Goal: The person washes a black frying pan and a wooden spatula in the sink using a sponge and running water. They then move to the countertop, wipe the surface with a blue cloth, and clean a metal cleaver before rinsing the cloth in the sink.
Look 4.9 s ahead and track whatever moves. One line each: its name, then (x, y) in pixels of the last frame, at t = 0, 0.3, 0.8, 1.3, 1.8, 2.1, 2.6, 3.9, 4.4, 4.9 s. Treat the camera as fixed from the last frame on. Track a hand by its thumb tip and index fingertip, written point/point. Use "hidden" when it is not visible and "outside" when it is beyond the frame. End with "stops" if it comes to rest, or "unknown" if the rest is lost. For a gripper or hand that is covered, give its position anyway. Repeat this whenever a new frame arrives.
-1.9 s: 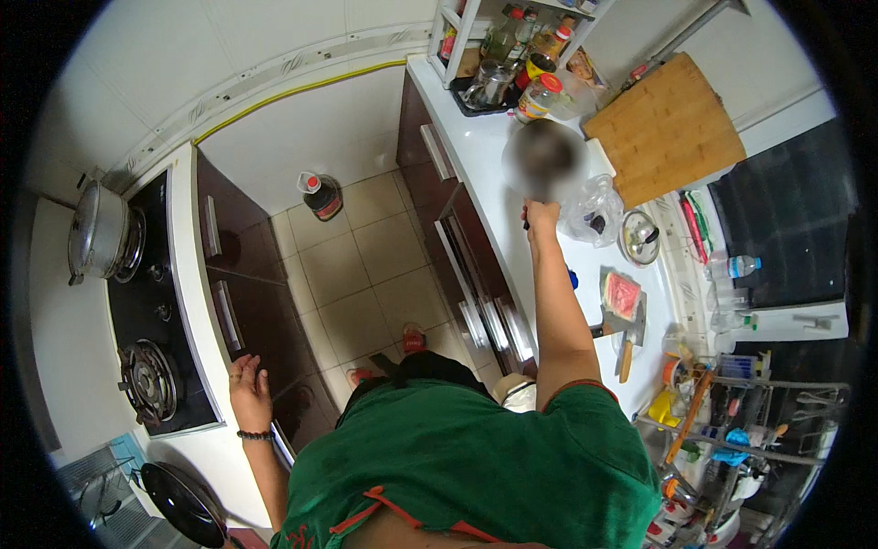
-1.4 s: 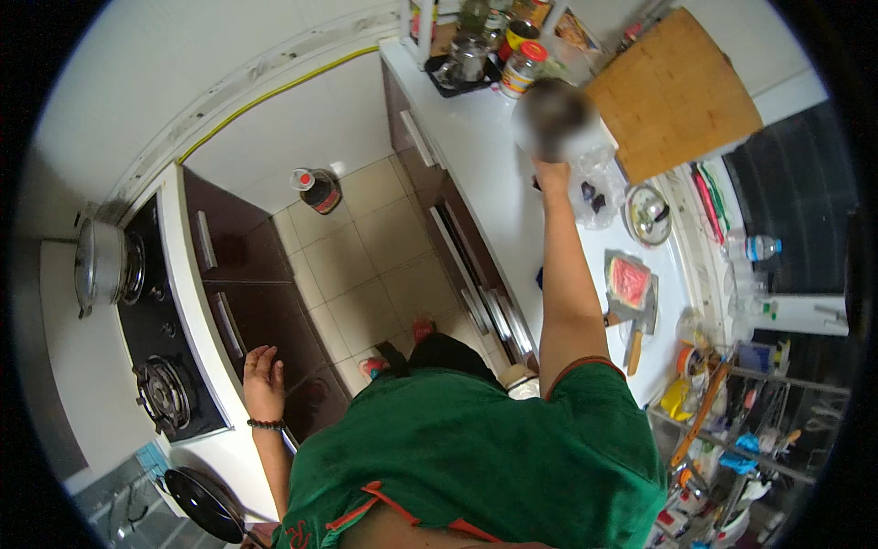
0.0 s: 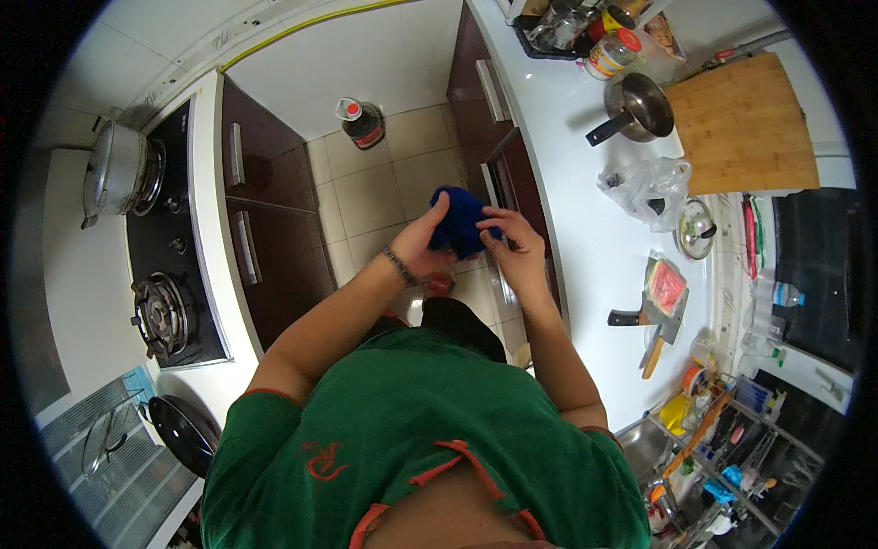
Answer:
blue cloth: (458, 222) (473, 226) (450, 139) (486, 79) (489, 102) (504, 213) (546, 407) (599, 439) (612, 394) (594, 395)
left hand: (442, 201)/(465, 211) (461, 203)/(481, 214) (440, 120)/(459, 122) (489, 82)/(473, 69) (491, 126)/(488, 110) (498, 214)/(503, 202) (538, 401)/(539, 391) (596, 415)/(595, 404) (496, 363)/(518, 360) (615, 258)/(643, 254)
right hand: (484, 234)/(483, 223) (493, 224)/(490, 214) (540, 191)/(550, 174) (550, 192)/(563, 182) (546, 192)/(559, 177) (540, 207)/(554, 196) (517, 413)/(545, 410) (611, 452)/(609, 449) (621, 387)/(638, 396) (582, 407)/(590, 397)

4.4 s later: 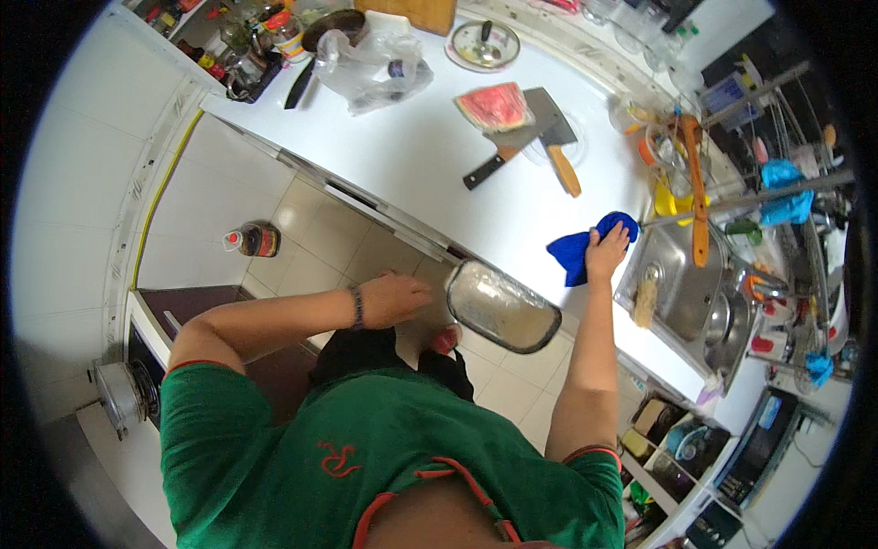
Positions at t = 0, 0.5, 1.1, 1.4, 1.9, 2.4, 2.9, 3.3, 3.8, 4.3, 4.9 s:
blue cloth: (587, 246) (548, 262) (547, 251) (547, 251) (547, 251) (547, 251) (551, 280) (530, 202) (580, 255) (524, 198) (557, 260)
cleaver with black handle: (509, 148) (509, 148) (530, 147) (569, 124) (557, 133) (567, 179) (534, 181) (554, 198) (534, 186) (552, 204) (415, 16)
cleaver with wooden handle: (557, 140) (557, 140) (557, 140) (557, 140) (557, 140) (541, 186) (562, 190) (543, 183) stops
left hand: (408, 318)/(427, 300) (374, 148)/(387, 118) (371, 129)/(382, 101) (426, 135)/(442, 110) (487, 136)/(500, 115) (509, 214)/(509, 216) (497, 193)/(494, 189) (500, 211)/(495, 214) (484, 198)/(503, 186) (475, 205)/(499, 215) (371, 28)/(390, 26)
right hand: (594, 230)/(622, 221) (560, 284)/(557, 268) (517, 181)/(531, 188) (565, 178)/(585, 168) (558, 186)/(574, 163) (483, 222)/(525, 216) (567, 274)/(582, 269) (521, 225)/(530, 214) (599, 267)/(606, 268) (535, 210)/(536, 204) (581, 274)/(588, 271)

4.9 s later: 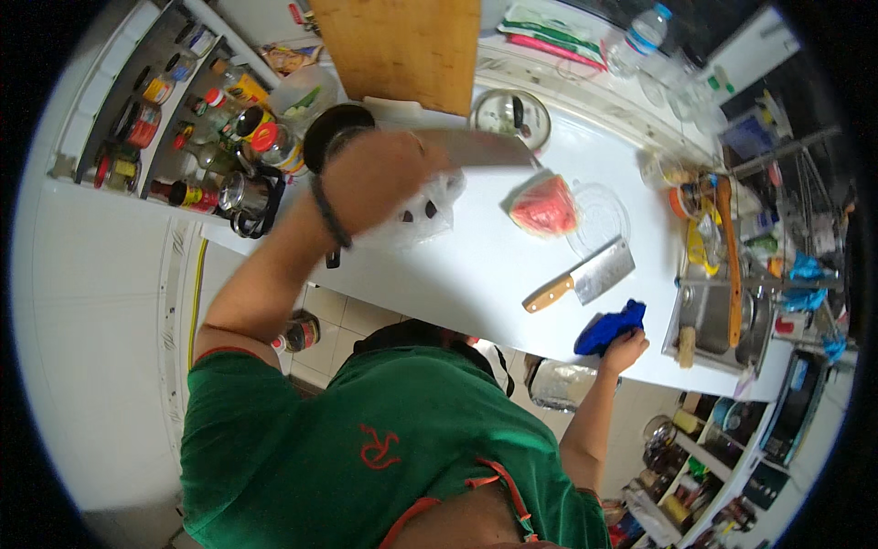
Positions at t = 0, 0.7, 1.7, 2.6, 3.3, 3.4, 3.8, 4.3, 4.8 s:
blue cloth: (609, 328) (610, 327) (611, 331) (610, 328) (610, 333) (618, 321) (596, 274) (619, 297) (584, 284)
cleaver with black handle: (464, 150) (372, 86) (373, 75) (380, 63) stops
cleaver with wooden handle: (589, 274) (589, 274) (589, 274) (589, 274) (600, 274) (593, 278) (572, 298) (581, 304) (580, 302)
left hand: (414, 176)/(435, 167) (382, 49)/(378, 49) (359, 40)/(363, 21) (375, 27)/(348, 26) (549, 306)/(558, 279) (540, 302)/(548, 278) (537, 315)/(540, 295) (532, 319)/(548, 307) (532, 310)/(554, 304)
right hand: (630, 333)/(635, 328) (632, 334)/(636, 330) (633, 337)/(638, 333) (632, 334)/(636, 331) (624, 335)/(632, 330) (629, 318)/(639, 309) (615, 288)/(614, 281) (601, 314)/(610, 305) (597, 287)/(601, 283)

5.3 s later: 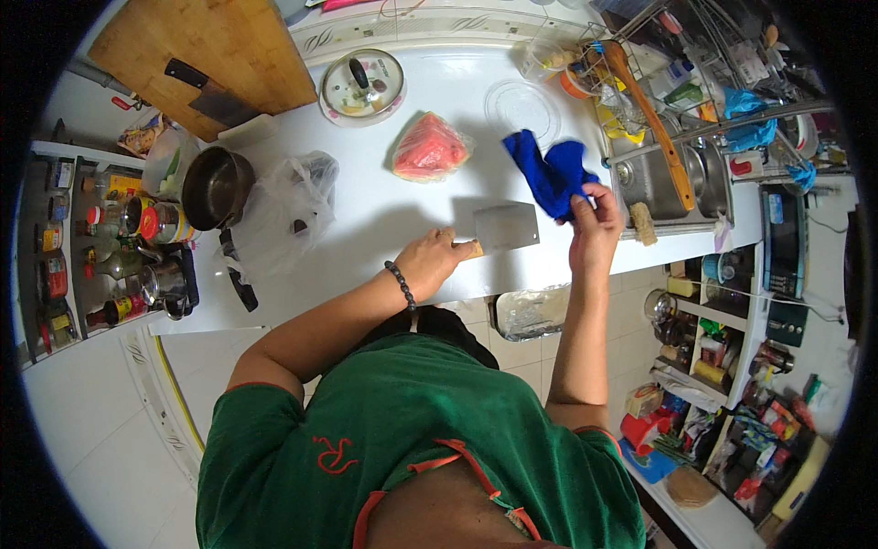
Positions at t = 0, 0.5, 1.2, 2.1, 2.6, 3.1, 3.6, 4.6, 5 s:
blue cloth: (553, 173) (541, 215) (556, 220) (556, 218) (554, 219) (493, 99) (439, 67) (564, 181) (572, 143)
cleaver with wooden handle: (501, 229) (502, 229) (238, 127) (227, 100) stops
plastic-wrapped watermelon slice: (429, 147) (429, 147) (429, 147) (429, 147) (429, 147) (429, 147) (429, 147) (439, 144) (447, 79)
left hand: (453, 260)/(473, 244) (450, 261)/(474, 247) (187, 86)/(170, 50) (209, 70)/(185, 60) (208, 77)/(181, 64) (407, 238)/(409, 202) (391, 274)/(389, 252) (437, 171)/(445, 131) (449, 99)/(454, 67)
right hand: (573, 196)/(579, 189) (539, 216)/(545, 207) (552, 219)/(560, 208) (551, 219)/(560, 207) (548, 220)/(558, 208) (531, 93)/(536, 92) (424, 89)/(421, 66) (555, 194)/(559, 172) (582, 152)/(581, 133)

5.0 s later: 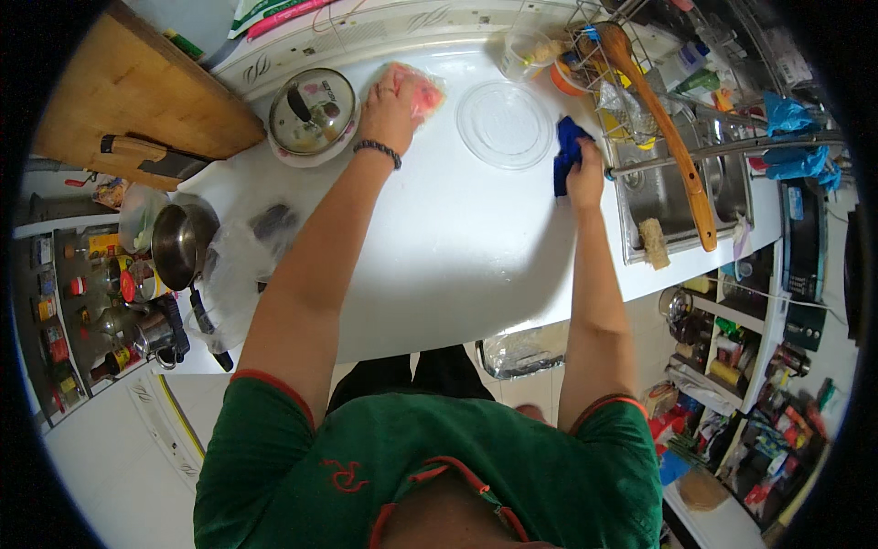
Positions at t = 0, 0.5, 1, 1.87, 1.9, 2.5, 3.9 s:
blue cloth: (568, 151) (577, 240) (493, 279) (355, 282) (335, 284) (608, 305) (629, 250)
left hand: (414, 115)/(415, 76) (411, 254)/(410, 212) (401, 322)/(405, 299) (306, 335)/(311, 322) (303, 333)/(308, 320) (493, 359)/(500, 349) (625, 244)/(613, 225)
right hand: (580, 160)/(578, 139) (578, 238)/(598, 222) (506, 282)/(497, 259) (355, 323)/(339, 320) (340, 324)/(327, 321) (618, 317)/(618, 308) (640, 218)/(634, 193)

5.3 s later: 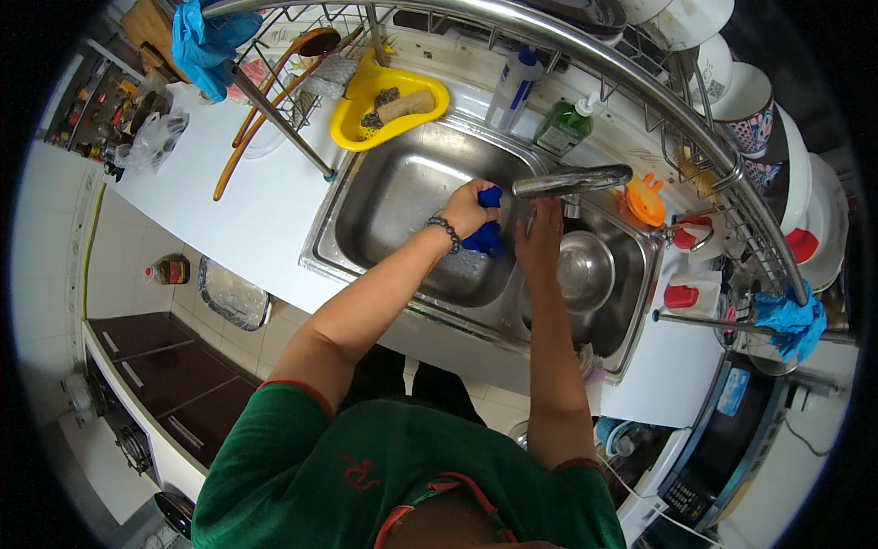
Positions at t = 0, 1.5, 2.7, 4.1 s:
blue cloth: (484, 224) (472, 201) (470, 189) (459, 246)
left hand: (501, 211)/(496, 192) (479, 217)/(480, 178) (484, 173)/(484, 181) (473, 210)/(498, 210)
right hand: (521, 223)/(537, 199) (483, 197)/(480, 192) (500, 176)/(490, 170) (452, 244)/(444, 249)

